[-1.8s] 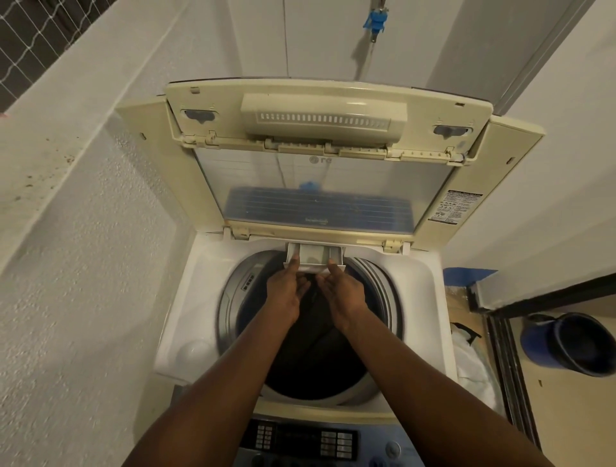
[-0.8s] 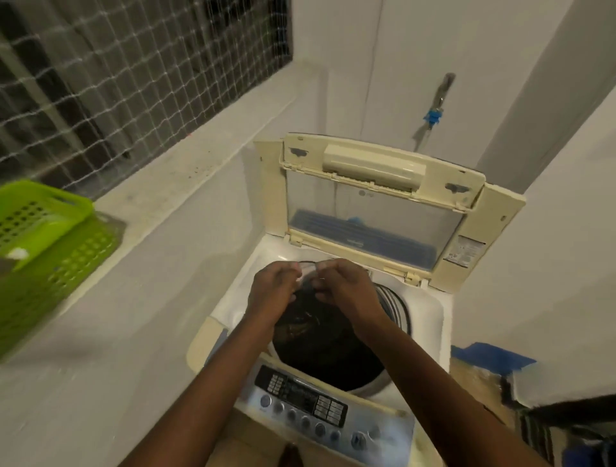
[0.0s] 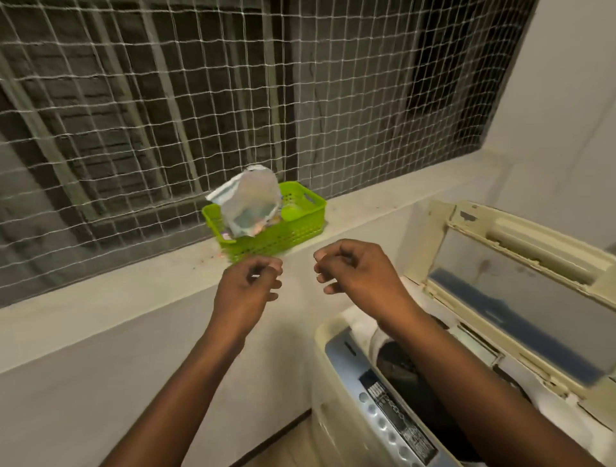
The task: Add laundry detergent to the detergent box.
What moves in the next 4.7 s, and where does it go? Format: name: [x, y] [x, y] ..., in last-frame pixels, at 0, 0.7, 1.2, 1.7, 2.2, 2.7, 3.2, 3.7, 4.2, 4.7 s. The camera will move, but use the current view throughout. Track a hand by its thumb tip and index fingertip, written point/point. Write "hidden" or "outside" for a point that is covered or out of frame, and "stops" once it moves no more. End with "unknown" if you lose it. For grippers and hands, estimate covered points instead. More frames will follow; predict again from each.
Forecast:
pink plastic spoon: hidden [251, 224] [250, 218] [263, 220] [271, 214] [285, 208] [405, 251] [482, 327] [503, 345] [489, 355]
left hand: [274, 263]/[281, 266] [221, 194]/[220, 189] [215, 197]/[218, 197] [216, 200]/[213, 200] [218, 210]/[215, 206] [239, 245]/[241, 253] [345, 276]/[343, 288] [417, 316]/[415, 325] [436, 326]/[436, 332] [433, 325]/[432, 330]
right hand: [324, 259]/[317, 262] [253, 230]/[264, 237] [265, 205]/[268, 202] [277, 214]/[282, 226] [289, 209]/[287, 218] [319, 204]/[309, 216] [456, 255]/[441, 269] [528, 343]/[517, 353] [529, 363]/[520, 370] [509, 363]/[501, 374]

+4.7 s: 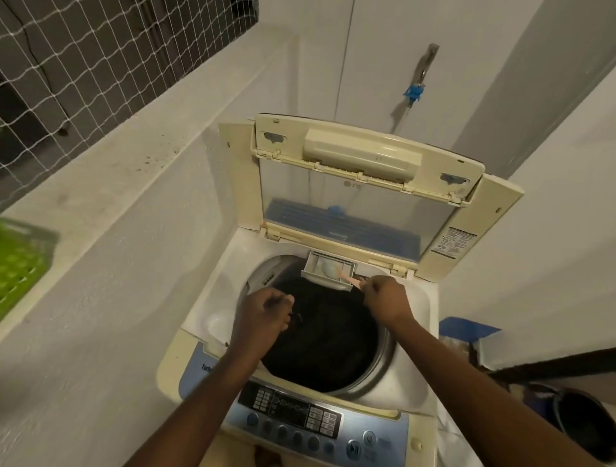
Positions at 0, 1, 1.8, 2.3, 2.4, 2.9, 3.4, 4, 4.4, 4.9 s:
pink plastic spoon: [346, 278] [359, 279] [102, 346] outside outside outside outside hidden hidden hidden
left hand: [289, 295]/[290, 301] [276, 307]/[279, 312] outside outside outside outside [51, 454]/outside [289, 359]/[298, 364] [318, 301]/[319, 301] [314, 289]/[301, 266]
right hand: [365, 281]/[362, 295] [382, 291]/[373, 299] [179, 330]/[185, 363] unknown

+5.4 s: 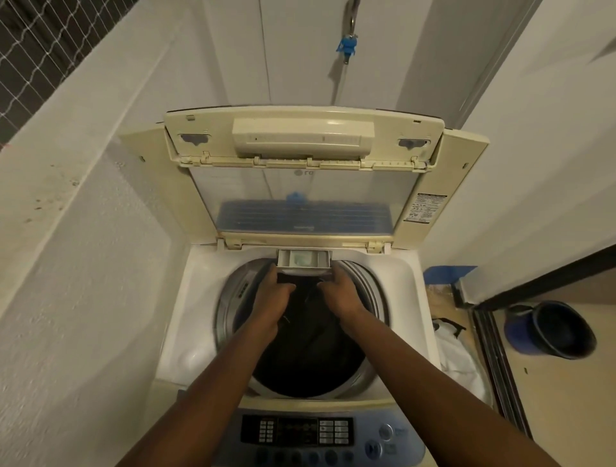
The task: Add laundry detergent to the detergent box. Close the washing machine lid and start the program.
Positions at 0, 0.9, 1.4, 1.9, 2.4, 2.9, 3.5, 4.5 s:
washing machine lid: [304, 179] [304, 179] [304, 179] [304, 179] [305, 181] [306, 191] [313, 271] [303, 316]
left hand: [296, 288]/[296, 265] [300, 269]/[296, 253] [298, 267]/[297, 249] [275, 231]/[272, 212] [309, 141]/[302, 88] [308, 165]/[294, 122] [302, 331]/[289, 289] [301, 405]/[290, 396]
right hand: [320, 287]/[319, 263] [320, 259]/[322, 248] [331, 259]/[328, 256] [328, 235]/[322, 221] [330, 143]/[332, 94] [343, 175]/[342, 126] [346, 325]/[338, 290] [333, 405]/[328, 397]

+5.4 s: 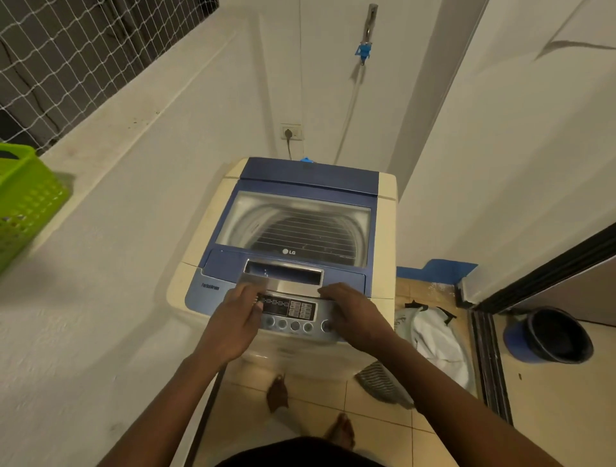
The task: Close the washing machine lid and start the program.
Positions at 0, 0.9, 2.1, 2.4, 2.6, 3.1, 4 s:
left hand: [258, 300]/[264, 291] [241, 340]/[245, 321] [249, 345]/[256, 316] [249, 345]/[257, 315] [248, 345]/[257, 315] [249, 343]/[257, 317] [252, 337]/[259, 319]
right hand: [332, 307]/[321, 291] [347, 352]/[336, 340] [326, 367]/[320, 339] [327, 371]/[321, 345] [326, 370]/[320, 346] [328, 365]/[322, 337] [331, 370]/[325, 334]

